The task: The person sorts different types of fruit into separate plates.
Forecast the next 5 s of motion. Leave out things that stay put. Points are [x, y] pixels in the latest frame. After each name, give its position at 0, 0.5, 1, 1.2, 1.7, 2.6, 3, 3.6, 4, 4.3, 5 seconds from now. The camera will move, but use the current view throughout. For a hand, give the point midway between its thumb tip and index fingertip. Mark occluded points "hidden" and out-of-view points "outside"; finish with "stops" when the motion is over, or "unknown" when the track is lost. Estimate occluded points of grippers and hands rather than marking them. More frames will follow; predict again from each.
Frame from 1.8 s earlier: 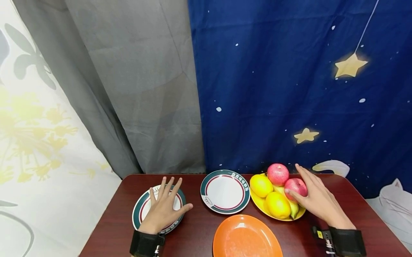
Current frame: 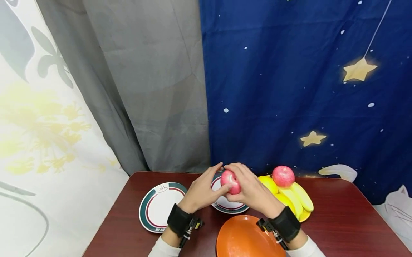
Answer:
red apple: [231, 182] [225, 184] [214, 182] [195, 183] [166, 195] [161, 201] [157, 204] stops
red apple: [283, 176] [283, 176] [283, 176] [283, 176] [283, 176] [283, 176] [283, 176] [280, 175] [280, 175] [282, 173] [234, 177]
left hand: [230, 174] [235, 175] [225, 177] [205, 180] [175, 192] [169, 189] [182, 182] [213, 190] [214, 191] [212, 189] [230, 165]
right hand: [229, 181] [223, 185] [226, 183] [240, 180] [264, 189] [273, 186] [275, 169] [274, 172] [277, 174] [277, 172] [230, 178]

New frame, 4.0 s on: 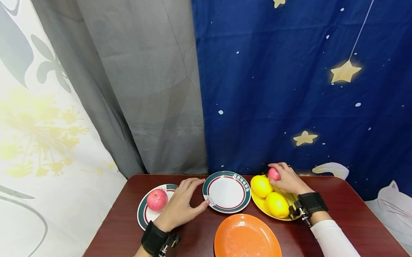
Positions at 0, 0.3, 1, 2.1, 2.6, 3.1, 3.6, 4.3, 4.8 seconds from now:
red apple: [275, 174] [276, 172] [229, 177] [183, 188] [177, 203] stops
left hand: [210, 191] [208, 189] [225, 165] [194, 186] [184, 199] [186, 193] [209, 171] [208, 179] [210, 182]
right hand: [272, 173] [272, 172] [225, 177] [232, 183] [237, 187] [242, 185] [253, 180] [256, 185] [256, 186]

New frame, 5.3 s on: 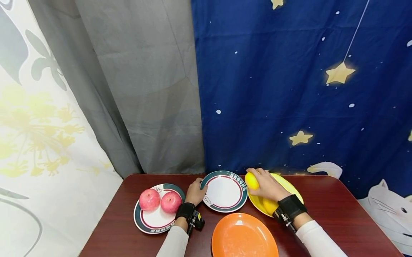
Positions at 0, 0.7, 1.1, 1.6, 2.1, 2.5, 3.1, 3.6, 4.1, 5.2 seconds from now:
yellow lemon: [253, 181] [211, 183] [212, 184] stops
yellow lemon: [270, 205] [270, 205] [270, 205] [270, 205] [270, 205] [268, 204] [261, 188] [232, 180] [232, 182] [236, 181]
left hand: [208, 183] [208, 184] [208, 183] [208, 184] [208, 184] [208, 184] [207, 184] [208, 184] [207, 184] [221, 218]
right hand: [250, 180] [210, 183] [210, 186] [229, 172] [265, 198] [266, 203] [258, 187] [231, 181] [230, 183] [275, 191]

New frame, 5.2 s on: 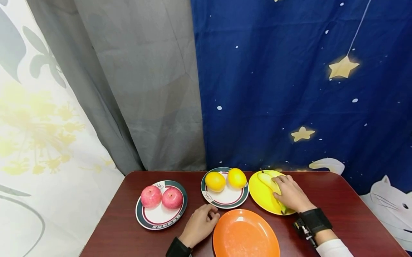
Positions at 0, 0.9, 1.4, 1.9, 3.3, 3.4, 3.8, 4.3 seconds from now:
yellow banana: [277, 189] [270, 190] [256, 198] [246, 245] [251, 243] stops
yellow banana: [288, 184] [288, 184] [288, 184] [288, 184] [280, 182] [281, 183] [279, 183] [272, 183]
left hand: [222, 215] [228, 224] stops
right hand: [276, 187] [269, 185] [250, 196] [238, 246] [276, 179] [277, 180] [279, 181] [268, 177]

